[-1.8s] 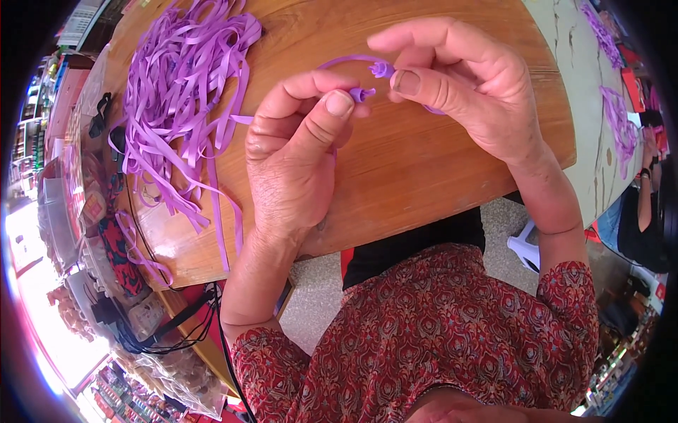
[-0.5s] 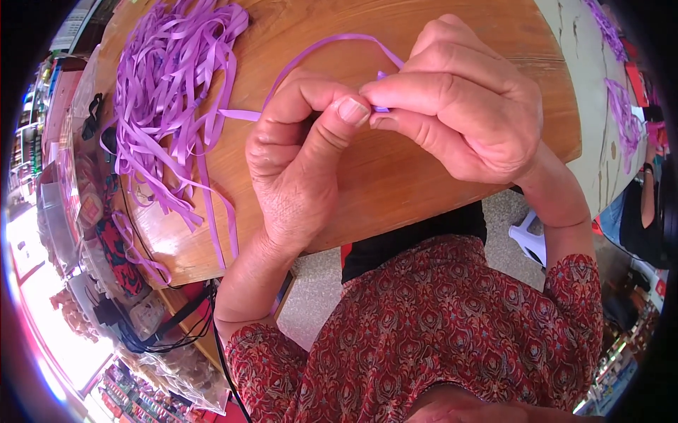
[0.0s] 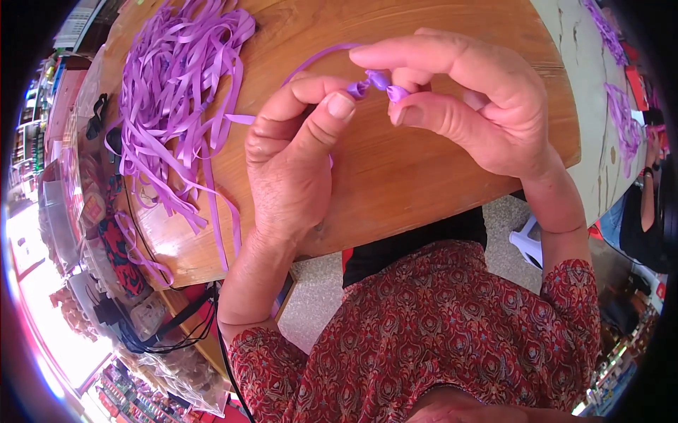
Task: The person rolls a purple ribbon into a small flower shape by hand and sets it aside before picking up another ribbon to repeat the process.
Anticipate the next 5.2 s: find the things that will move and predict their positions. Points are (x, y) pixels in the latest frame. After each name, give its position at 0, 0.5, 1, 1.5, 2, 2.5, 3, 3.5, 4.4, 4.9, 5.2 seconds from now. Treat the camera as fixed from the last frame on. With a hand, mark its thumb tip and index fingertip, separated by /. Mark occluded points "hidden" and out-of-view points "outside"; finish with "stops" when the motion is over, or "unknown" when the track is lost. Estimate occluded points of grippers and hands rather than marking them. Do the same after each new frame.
purple ribbon with small clasp ends: (377, 81) (366, 84) (344, 73) (364, 50) (411, 77) (410, 99) (409, 93) (408, 77) (407, 79) (411, 89) (412, 94)
left hand: (338, 103)/(344, 90) (368, 99)/(369, 68) (318, 76)/(314, 51) (369, 72)/(355, 38) (41, 131)/(50, 91) (357, 50)/(366, 21) (366, 63)/(375, 49) (376, 66)/(395, 62) (387, 86)/(401, 84) (403, 98)/(408, 97) (406, 102)/(409, 98)
right hand: (398, 111)/(365, 56) (393, 105)/(365, 30) (381, 143)/(381, 98) (393, 89)/(378, 62) unknown

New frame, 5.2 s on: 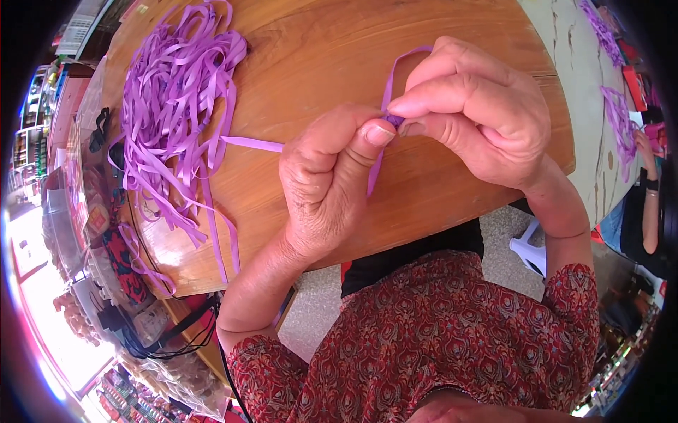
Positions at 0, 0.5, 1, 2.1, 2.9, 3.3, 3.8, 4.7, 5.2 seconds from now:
purple ribbon with small clasp ends: (392, 119) (381, 74) (398, 118) (377, 84) (397, 124) (399, 106) (390, 113) (382, 110) (388, 123)
left hand: (386, 127)/(390, 122) (395, 135)/(394, 136) (387, 132)/(403, 127) (391, 146)/(392, 142) (383, 136)/(390, 123) (372, 122)/(384, 112) (376, 127)/(386, 102) (375, 123)/(365, 108) (372, 137)/(365, 125)
right hand: (411, 125)/(404, 102) (413, 141)/(406, 115) (412, 126)/(390, 98) (415, 150)/(406, 125) (415, 125)/(401, 108) (415, 113)/(401, 89) (416, 115)/(408, 97) (409, 120)/(398, 100) (413, 129)/(401, 110)

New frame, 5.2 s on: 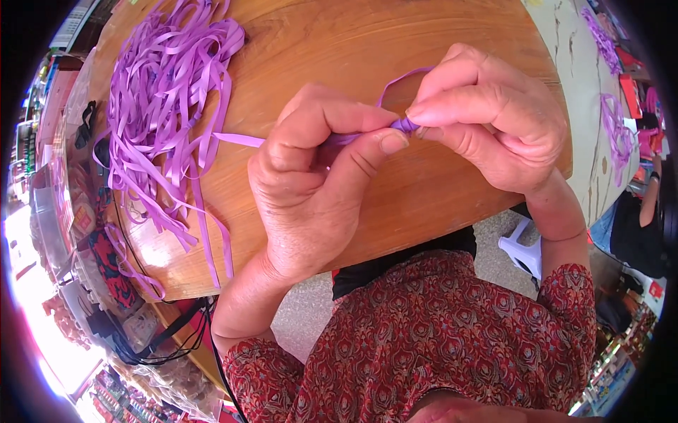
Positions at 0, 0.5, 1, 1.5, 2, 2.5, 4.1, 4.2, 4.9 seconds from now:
purple ribbon with small clasp ends: (404, 125) (406, 131) (412, 124) (421, 127) (423, 126) (416, 132) (405, 118) (405, 118) (399, 110)
left hand: (384, 138)/(378, 125) (384, 143)/(380, 133) (389, 140)/(385, 126) (402, 142)/(394, 122) (398, 143)/(398, 121) (404, 144)/(398, 131) (375, 129)/(372, 116) (374, 129)/(373, 117) (365, 125)/(374, 116)
right hand: (429, 133)/(422, 112) (425, 136)/(425, 116) (427, 136)/(416, 96) (428, 142)/(417, 90) (436, 138)/(429, 97) (435, 150)/(436, 122) (415, 156)/(421, 124) (416, 155)/(419, 123) (425, 117)/(415, 89)

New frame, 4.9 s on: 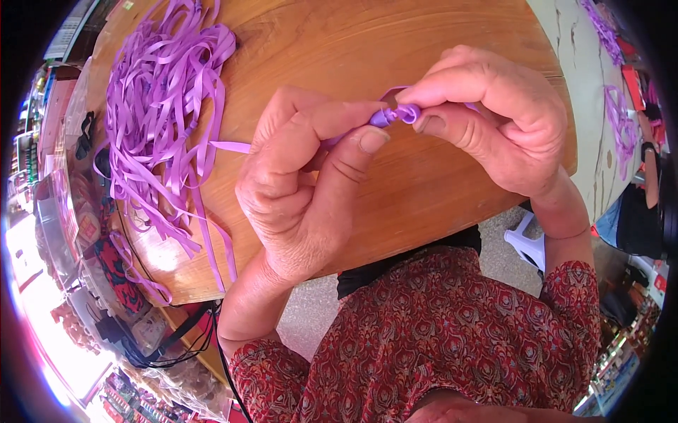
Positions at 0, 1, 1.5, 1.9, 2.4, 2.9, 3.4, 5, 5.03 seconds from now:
purple ribbon with small clasp ends: (394, 114) (370, 134) (384, 125) (397, 114) (404, 100) (384, 130) (394, 123) stops
left hand: (360, 131)/(369, 121) (376, 143)/(373, 126) (377, 136)/(374, 115) (374, 124)/(371, 76) (355, 113)/(371, 72) (338, 117)/(397, 121) (341, 116)/(374, 99) (364, 99)/(370, 72) (353, 97)/(361, 69)
right hand: (421, 121)/(410, 93) (408, 143)/(412, 135) (409, 130)/(396, 133) (413, 108)/(397, 110) (423, 111)/(405, 76) (400, 149)/(386, 108) (411, 130)/(402, 96) (437, 82)/(433, 34) (446, 92)/(446, 42)

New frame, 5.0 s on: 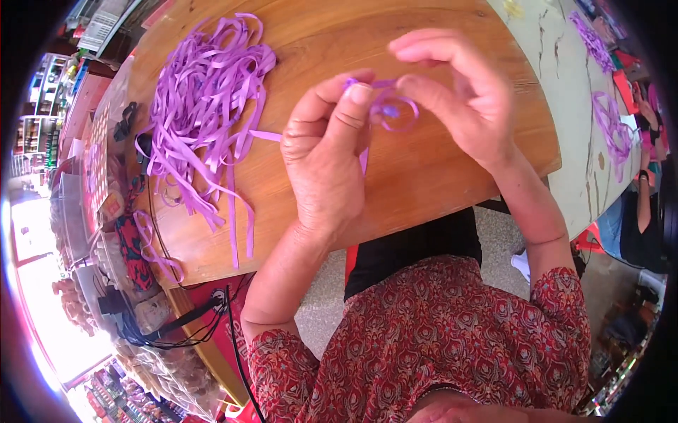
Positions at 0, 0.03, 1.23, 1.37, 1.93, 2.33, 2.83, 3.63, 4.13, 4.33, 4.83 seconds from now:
purple ribbon with small clasp ends: (381, 106) (380, 107) (409, 148) (415, 149) (406, 145) (400, 144) (395, 142) (400, 121) (402, 129) (413, 133) (412, 134)
left hand: (361, 91)/(366, 76) (354, 88)/(360, 74) (361, 95)/(378, 82) (381, 111)/(392, 103) (388, 122)/(391, 111) (391, 123)/(395, 114) (385, 125)/(391, 115) (390, 129)/(394, 117) (395, 136)/(393, 127) (403, 141)/(399, 130) (405, 142)/(400, 128)
right hand: (410, 82)/(404, 51) (414, 87)/(410, 54) (493, 81)/(488, 49) (460, 100)/(460, 65) (427, 116)/(424, 92) (430, 112)/(428, 92) (416, 122)/(413, 102) (419, 121)/(413, 108) (418, 130)/(416, 114) (427, 134)/(422, 118) (429, 141)/(421, 120)

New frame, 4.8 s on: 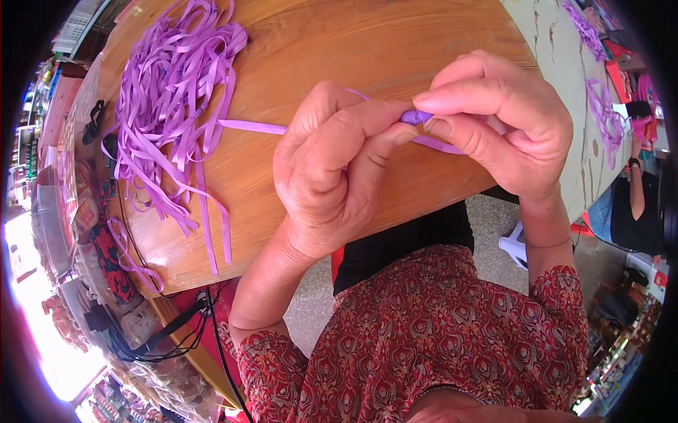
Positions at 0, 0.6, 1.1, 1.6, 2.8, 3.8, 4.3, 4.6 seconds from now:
purple ribbon with small clasp ends: (415, 116) (413, 119) (415, 126) (410, 125) (412, 154) (406, 111) (414, 121) (417, 133)
left hand: (405, 126)/(401, 109) (402, 130)/(401, 107) (407, 135)/(403, 117) (397, 129)/(399, 115) (390, 114)/(391, 99) (397, 119)/(400, 108) (409, 131)/(406, 117) (410, 139)/(409, 131)
right hand: (435, 125)/(428, 100) (434, 123)/(425, 107) (428, 136)/(421, 112) (423, 124)/(415, 109) (432, 117)/(419, 76) (421, 117)/(419, 93) (426, 128)/(427, 100) (424, 143)/(422, 110)

